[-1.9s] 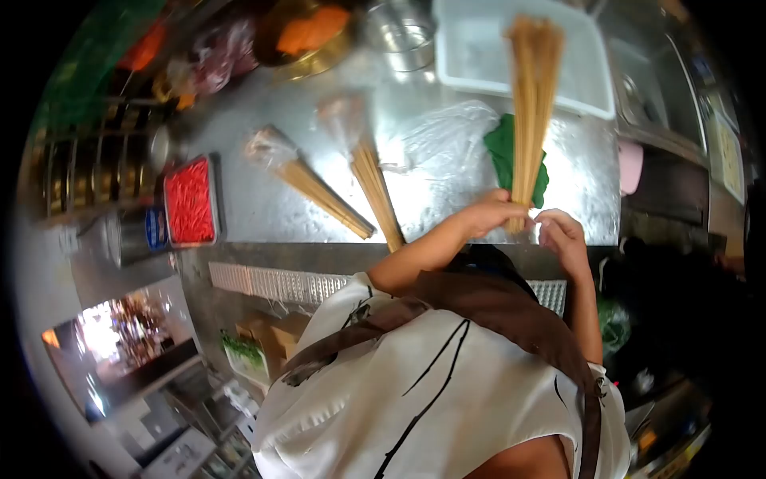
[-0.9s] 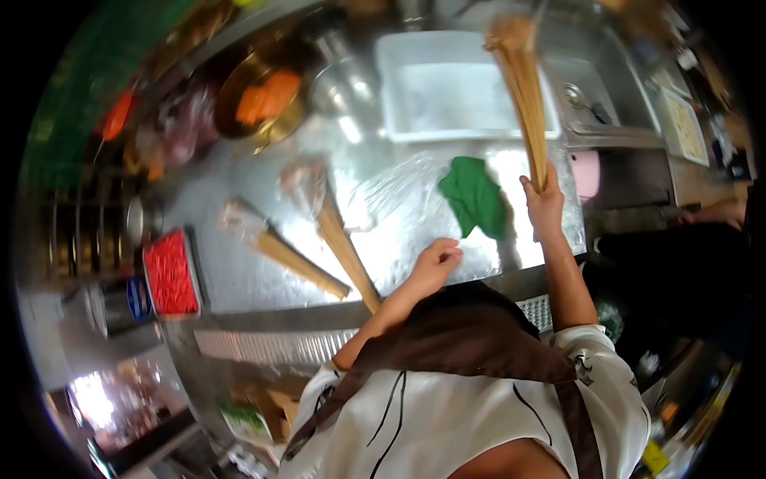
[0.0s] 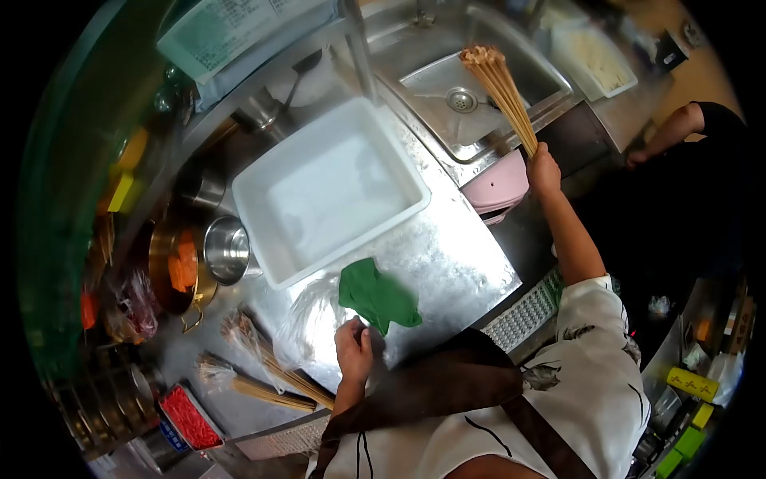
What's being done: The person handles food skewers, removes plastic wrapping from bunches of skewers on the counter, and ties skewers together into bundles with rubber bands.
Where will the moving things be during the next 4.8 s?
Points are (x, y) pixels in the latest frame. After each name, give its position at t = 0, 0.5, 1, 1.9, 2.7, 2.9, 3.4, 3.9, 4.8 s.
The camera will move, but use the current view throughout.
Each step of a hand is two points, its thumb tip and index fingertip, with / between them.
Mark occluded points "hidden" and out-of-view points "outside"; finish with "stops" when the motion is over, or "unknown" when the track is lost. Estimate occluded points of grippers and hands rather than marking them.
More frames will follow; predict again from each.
bunch of meat-tipped bamboo skewers: (513, 111) (513, 110) (512, 136) (510, 149) (505, 134) (507, 113) (504, 140) (511, 145) (523, 113)
left hand: (365, 331)/(356, 320) (364, 330)/(358, 324) (363, 329)/(356, 323) (366, 330)/(358, 322) (365, 330)/(358, 322) (364, 330)/(357, 321) (365, 330)/(358, 323) (365, 329)/(358, 322) (376, 336)/(374, 329)
right hand: (535, 157)/(538, 154) (531, 157)/(537, 152) (520, 155)/(517, 173) (518, 180)/(519, 190) (536, 169)/(535, 144) (518, 156)/(522, 147) (514, 168)/(510, 182) (520, 168)/(515, 182) (542, 168)/(554, 150)

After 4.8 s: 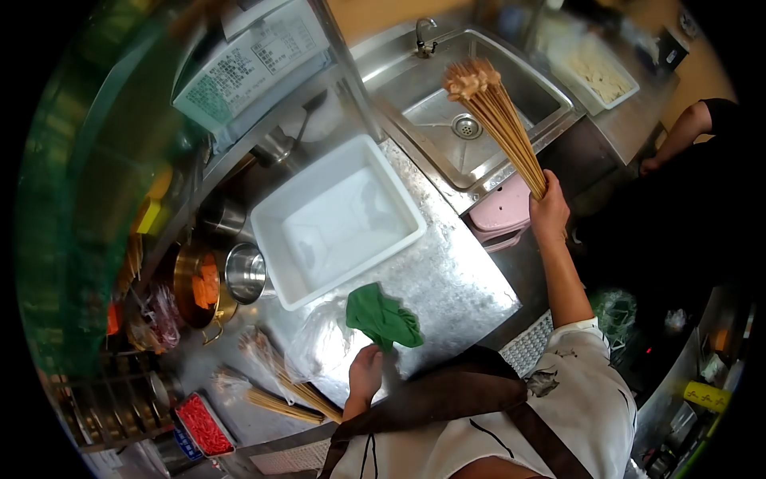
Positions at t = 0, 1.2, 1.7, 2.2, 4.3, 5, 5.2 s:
bunch of meat-tipped bamboo skewers: (511, 138) (473, 145) (311, 318) outside outside outside (154, 474)
left hand: (379, 355)/(378, 348) (383, 361)/(379, 353) (370, 423)/(337, 389) outside outside outside (158, 474)/(158, 472)
right hand: (534, 191)/(544, 172) (495, 202)/(507, 194) (338, 372)/(339, 357) outside unknown

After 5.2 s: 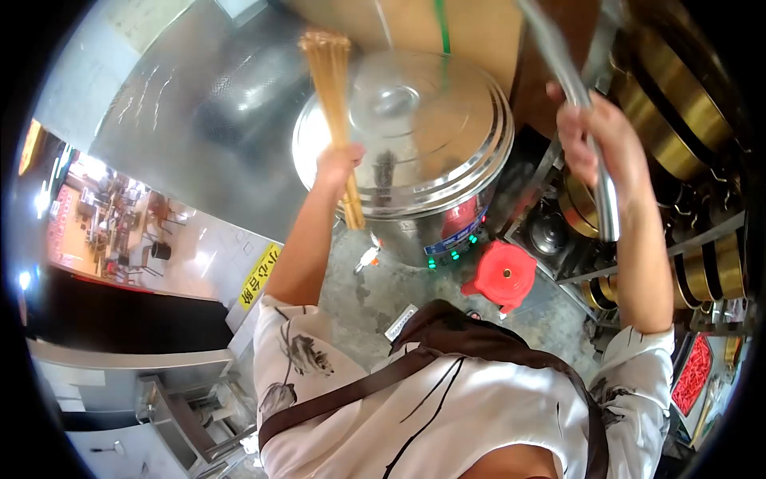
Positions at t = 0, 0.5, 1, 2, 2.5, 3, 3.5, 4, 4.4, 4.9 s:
bunch of meat-tipped bamboo skewers: (336, 126) (397, 74) (399, 78) (300, 57) (298, 61) (305, 59) (308, 59) (334, 62) (382, 68) (390, 66)
long-handled steel ladle: (572, 84) (524, 98) (550, 131) (501, 147) (505, 137) (502, 152) (497, 146) (521, 160) (531, 198) (530, 262)
large round steel pot lid: (401, 129) (401, 129) (405, 121) (330, 106) (329, 109) (329, 103) (330, 104) (353, 110) (396, 124) (408, 128)
left hand: (362, 148)/(360, 145) (395, 98)/(393, 93) (394, 103)/(387, 97) (300, 90)/(293, 90) (298, 94)/(293, 93) (304, 89)/(298, 87) (306, 91)/(300, 87) (333, 90)/(326, 90) (378, 93)/(372, 93) (379, 90)/(372, 88)
right hand: (569, 108)/(552, 99) (533, 184)/(533, 172) (545, 205)/(548, 197) (522, 198)/(527, 192) (533, 195)/(528, 198) (524, 205)/(532, 199) (528, 214)/(519, 210) (544, 259)/(536, 245) (524, 319)/(522, 303) (503, 383)/(505, 364)

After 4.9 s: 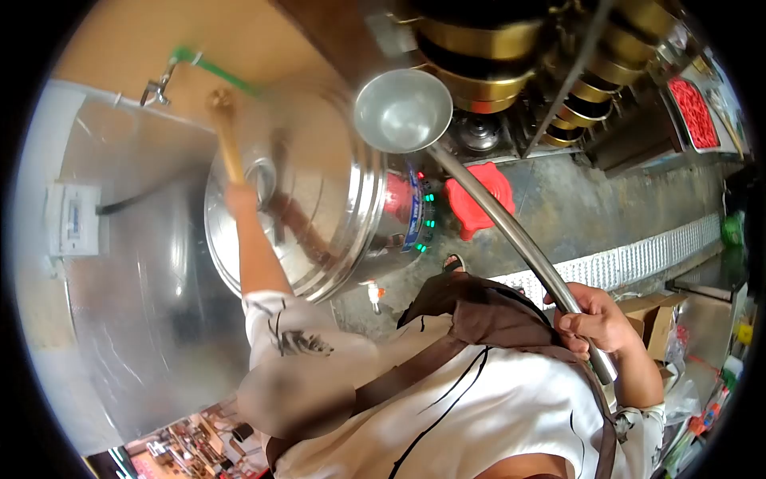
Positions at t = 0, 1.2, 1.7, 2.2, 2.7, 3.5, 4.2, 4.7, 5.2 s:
bunch of meat-tipped bamboo skewers: (232, 158) (672, 143) (724, 150) hidden hidden hidden hidden hidden hidden
long-handled steel ladle: (491, 206) (728, 256) hidden hidden hidden hidden hidden hidden hidden
left hand: (245, 185)/(239, 188) (667, 172)/(662, 174) (723, 163)/(717, 160) unknown
right hand: (563, 323)/(551, 306) (716, 305)/(714, 298) unknown

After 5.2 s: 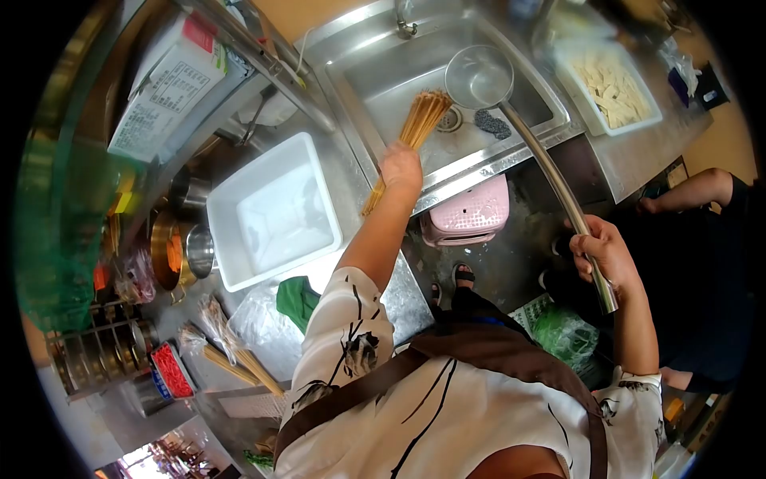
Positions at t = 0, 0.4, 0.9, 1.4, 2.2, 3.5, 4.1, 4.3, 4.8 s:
bunch of meat-tipped bamboo skewers: (407, 144) (413, 141) (411, 141) (420, 148) (428, 145) (420, 139) (420, 181) (418, 173) (423, 156)
long-handled steel ladle: (547, 165) (546, 155) (550, 154) (558, 145) (548, 155) (553, 120) (549, 156) (578, 154) (673, 117)
left hand: (407, 155)/(399, 150) (411, 151)/(404, 145) (403, 149)/(396, 145) (428, 157)/(429, 158) (436, 143)/(439, 147) (422, 161)/(413, 156) (427, 193)/(427, 193) (426, 186)/(425, 189) (430, 168)/(431, 166)
right hand: (577, 241)/(570, 227) (572, 226)/(567, 214) (578, 224)/(573, 212) (585, 225)/(580, 211) (579, 244)/(574, 227) (588, 234)/(594, 200) (567, 239)/(576, 212) (578, 240)/(581, 216) (660, 144)/(656, 151)

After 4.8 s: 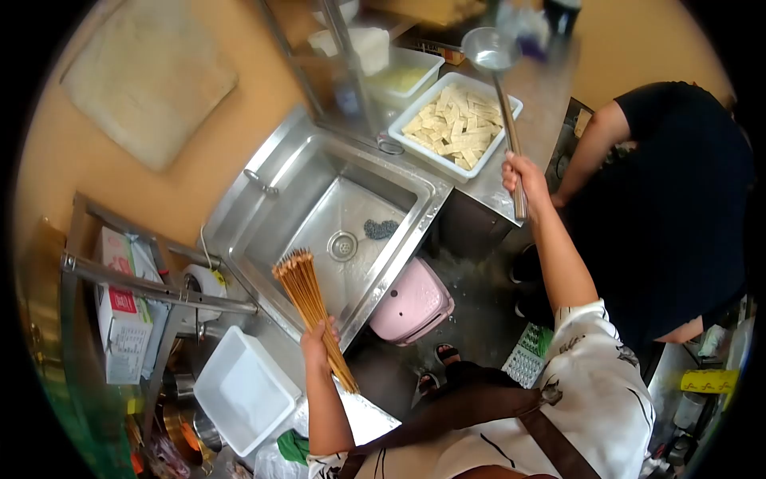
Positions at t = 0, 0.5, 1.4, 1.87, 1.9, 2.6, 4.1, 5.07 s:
bunch of meat-tipped bamboo skewers: (314, 314) (286, 294) (351, 319) (325, 301) (326, 302) (341, 303) outside outside
long-handled steel ladle: (506, 114) (489, 126) (443, 159) (435, 174) (436, 177) (418, 203) outside hidden
left hand: (322, 321)/(326, 317) (302, 303)/(304, 298) (364, 326)/(367, 323) (355, 338)/(329, 324) (357, 341)/(327, 325) (358, 349)/(334, 328) outside outside
right hand: (509, 155)/(510, 164) (501, 169)/(492, 162) (472, 227)/(468, 208) (466, 248)/(464, 228) (466, 250)/(464, 229) (454, 265)/(450, 246) outside unknown

